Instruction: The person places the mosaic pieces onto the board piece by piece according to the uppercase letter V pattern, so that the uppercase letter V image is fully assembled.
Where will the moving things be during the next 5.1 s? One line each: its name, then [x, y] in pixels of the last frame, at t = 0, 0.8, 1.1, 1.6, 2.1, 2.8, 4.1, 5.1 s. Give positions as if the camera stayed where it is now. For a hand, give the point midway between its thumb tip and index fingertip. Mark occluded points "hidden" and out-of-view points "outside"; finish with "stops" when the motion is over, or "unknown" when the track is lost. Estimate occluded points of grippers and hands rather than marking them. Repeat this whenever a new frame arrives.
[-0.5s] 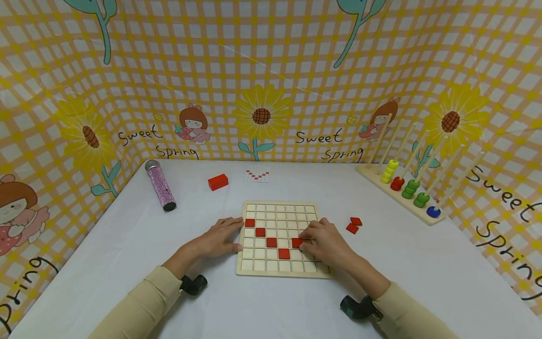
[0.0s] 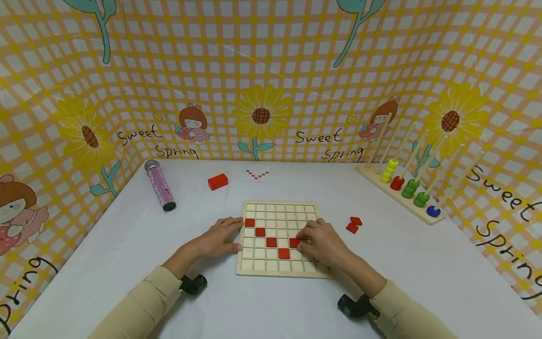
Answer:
red square mosaic tile: [356, 221] [356, 221] [356, 221] [356, 221] [356, 221] [355, 220] [348, 223] [308, 234]
right hand: [312, 241] [312, 241] [319, 236] [344, 223] [362, 218] [369, 220] [364, 223] [325, 233]

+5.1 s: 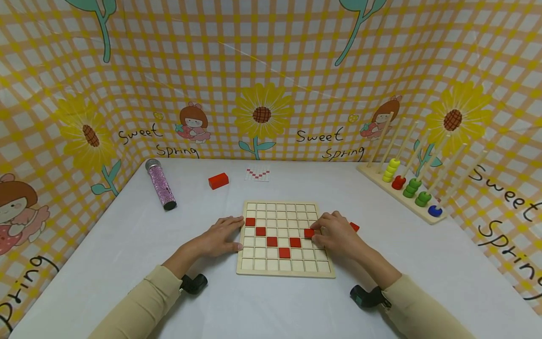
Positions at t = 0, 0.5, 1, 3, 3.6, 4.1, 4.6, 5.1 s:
red square mosaic tile: [355, 227] [355, 227] [355, 227] [354, 226] [354, 227] [342, 224] [324, 223] [315, 224]
right hand: [326, 233] [322, 232] [322, 231] [369, 226] [369, 227] [358, 224] [340, 223] [332, 222]

